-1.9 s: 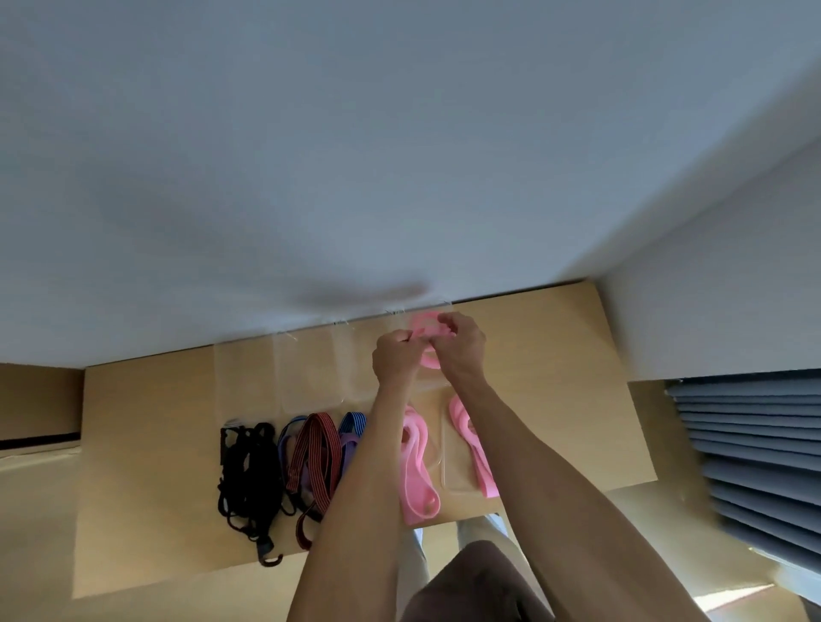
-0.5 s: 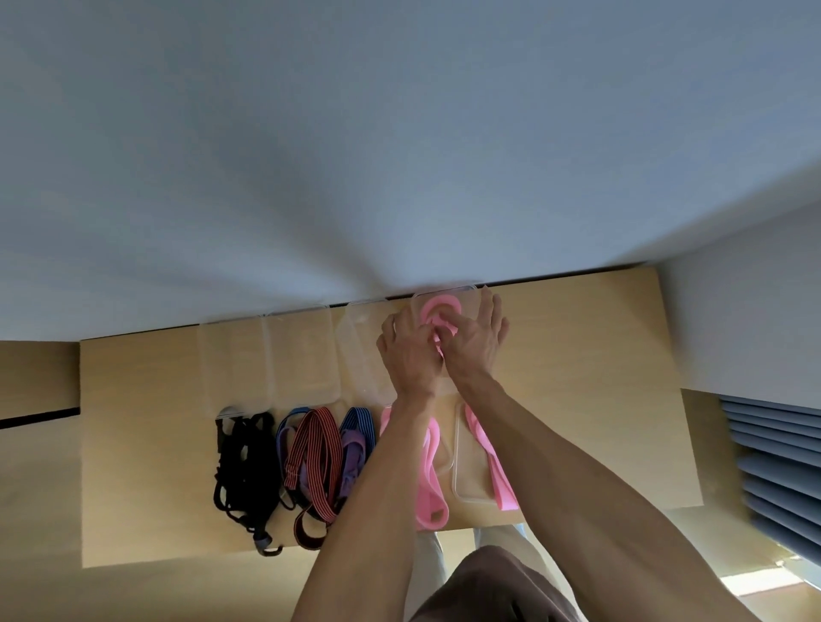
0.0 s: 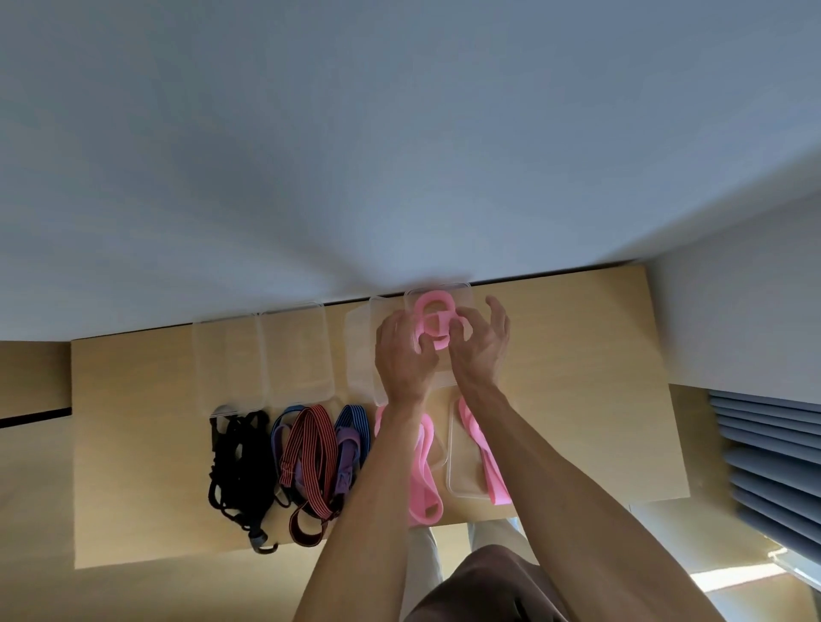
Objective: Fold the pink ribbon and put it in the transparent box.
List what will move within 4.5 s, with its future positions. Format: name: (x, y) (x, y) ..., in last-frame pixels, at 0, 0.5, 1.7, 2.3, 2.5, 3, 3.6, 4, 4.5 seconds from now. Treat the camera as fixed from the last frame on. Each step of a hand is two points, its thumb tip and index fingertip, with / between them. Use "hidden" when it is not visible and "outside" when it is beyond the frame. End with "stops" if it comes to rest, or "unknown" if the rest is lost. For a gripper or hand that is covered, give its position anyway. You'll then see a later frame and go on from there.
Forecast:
pink figure-eight ribbon: (435, 319) (439, 321) (433, 339) (436, 354) stops
pink figure-eight ribbon: (482, 449) (482, 449) (482, 449) (482, 449) (482, 449) (489, 436) (505, 454) (524, 462) (533, 490)
left hand: (418, 339)/(416, 319) (397, 347)/(400, 332) (411, 348)/(415, 332) (415, 357)/(424, 336) (419, 378)/(428, 367) (482, 421)/(474, 420) (488, 428)/(489, 422) (477, 430)/(495, 453) (510, 500)/(516, 481)
right hand: (459, 324)/(454, 316) (455, 326)/(461, 317) (447, 356)/(451, 340) (480, 366)/(484, 336) (505, 396)/(507, 364) (507, 456)/(510, 437) (525, 446)/(518, 434) (549, 444)/(537, 436) (566, 487)/(553, 486)

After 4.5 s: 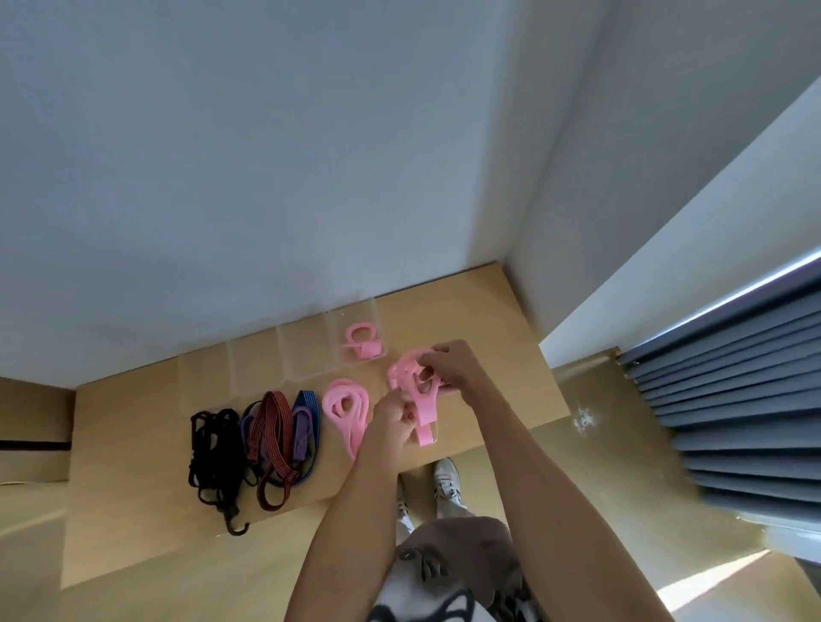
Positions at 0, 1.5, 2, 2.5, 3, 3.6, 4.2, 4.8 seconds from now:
pink figure-eight ribbon: (418, 385) (383, 320) (368, 317) (374, 299) (364, 309) (346, 286) (357, 307) (365, 303)
left hand: (412, 406)/(414, 393) (369, 322)/(386, 344) (352, 296)/(359, 297) (354, 281)/(371, 278) (364, 297)/(348, 297) (330, 281)/(333, 271) (309, 250)/(315, 241) (304, 271)/(295, 255)
right hand: (429, 365)/(423, 370) (397, 298)/(381, 303) (377, 306)/(371, 316) (382, 278)/(405, 265) (355, 281)/(385, 290) (363, 268)/(367, 298) (412, 330)/(412, 346) (427, 295)/(414, 297)

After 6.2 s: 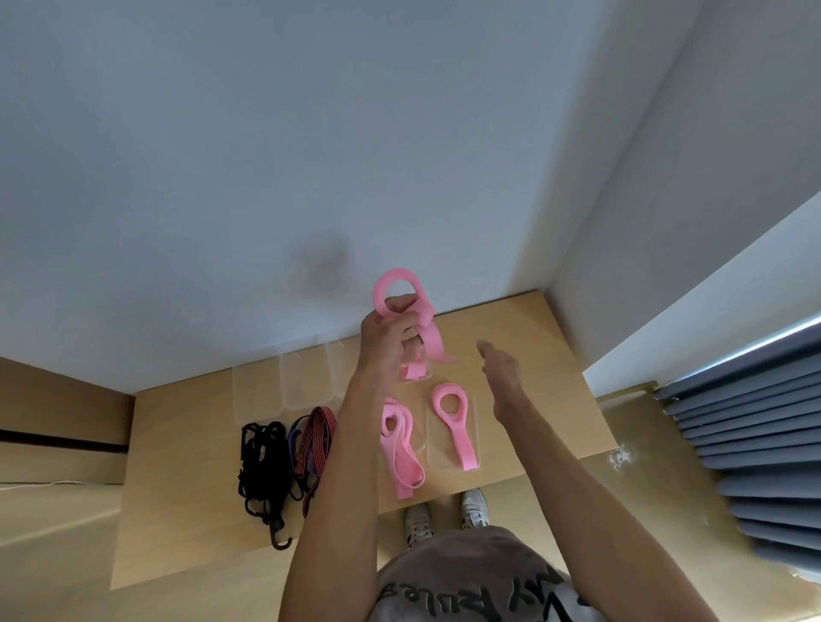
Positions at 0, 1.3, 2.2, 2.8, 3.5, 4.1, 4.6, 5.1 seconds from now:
pink figure-eight ribbon: (413, 314) (424, 334) (439, 323) (433, 301) (421, 302) (431, 313) (430, 322) (413, 338)
left hand: (422, 324)/(422, 304) (407, 341)/(414, 331) (434, 318)/(437, 345) (425, 311)/(435, 314) (390, 311)/(404, 313) (405, 320)/(410, 321) (411, 309)/(411, 308) (406, 332)/(400, 329)
right hand: (478, 348)/(475, 359) (451, 321)/(432, 325) (445, 315)/(433, 335) (432, 309)/(436, 315) (463, 305)/(445, 310) (467, 304)/(460, 319) (457, 321)/(452, 319) (424, 347)/(427, 332)

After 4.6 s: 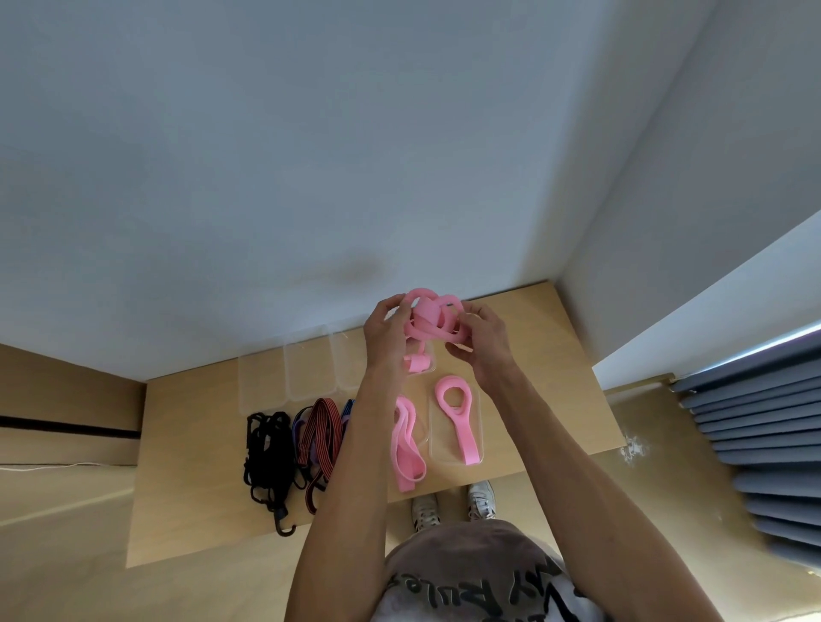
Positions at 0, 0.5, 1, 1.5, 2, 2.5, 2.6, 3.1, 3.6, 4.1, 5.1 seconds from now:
pink figure-eight ribbon: (432, 317) (415, 333) (399, 345) (404, 326) (405, 330) stops
pink figure-eight ribbon: (459, 418) (459, 418) (459, 418) (459, 418) (459, 418) (459, 418) (459, 418) (460, 419) (462, 423) (461, 365) (468, 362)
left hand: (412, 303)/(412, 303) (408, 327)/(401, 323) (396, 345)/(383, 341) (390, 323)/(391, 322) (392, 329)/(389, 322) (391, 334)/(391, 333) (388, 328)/(387, 323) (429, 374)/(434, 384) (445, 391)/(446, 393) (448, 330)/(451, 344) (435, 337)/(442, 360)
right hand: (459, 317)/(454, 314) (426, 342)/(429, 327) (410, 338)/(418, 341) (421, 331)/(418, 326) (415, 343)/(411, 335) (411, 343)/(411, 335) (415, 341)/(414, 333) (465, 402)/(466, 390) (457, 392)/(468, 392) (476, 335)/(477, 337) (471, 352)/(464, 343)

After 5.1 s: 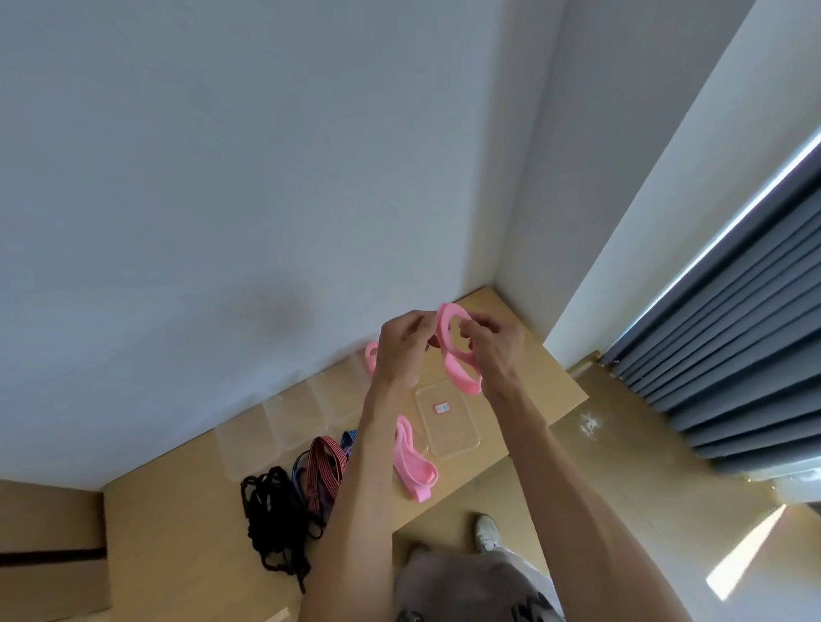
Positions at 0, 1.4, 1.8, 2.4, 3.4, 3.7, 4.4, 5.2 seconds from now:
pink figure-eight ribbon: (455, 349) (464, 355) (454, 354) (465, 349) (460, 371) (469, 363) stops
left hand: (435, 319)/(446, 333) (450, 343)/(456, 340) (427, 322)/(431, 312) (460, 304)/(464, 297) (451, 409)/(462, 407) (452, 398)/(442, 392) (447, 339)/(446, 328) (464, 358)/(460, 355)
right hand: (463, 327)/(457, 320) (484, 338)/(482, 358) (481, 365)/(483, 380) (466, 390)/(464, 348) (463, 339)/(450, 337) (474, 348)/(463, 349) (474, 344)/(473, 349) (470, 341)/(477, 348)

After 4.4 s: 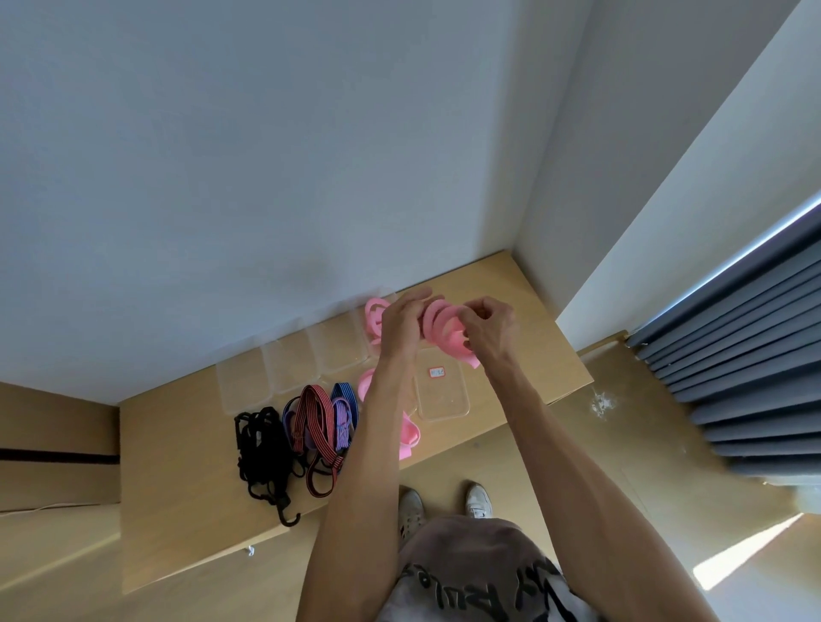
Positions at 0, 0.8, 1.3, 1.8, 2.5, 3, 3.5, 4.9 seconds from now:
pink figure-eight ribbon: (448, 330) (449, 326) (440, 309) (439, 297) (443, 313) (446, 334) (459, 321) (398, 345)
left hand: (432, 304)/(433, 292) (447, 326)/(444, 323) (433, 301)/(440, 293) (397, 296)/(402, 282) (434, 288)/(429, 281) (433, 319)/(443, 344) (438, 355)/(448, 343) (386, 333)/(386, 333)
right hand: (462, 313)/(461, 317) (456, 308)/(462, 317) (452, 291)/(446, 313) (487, 308)/(468, 312) (423, 349)/(425, 306) (450, 327)/(443, 326) (467, 329)/(467, 290) (391, 317)/(412, 303)

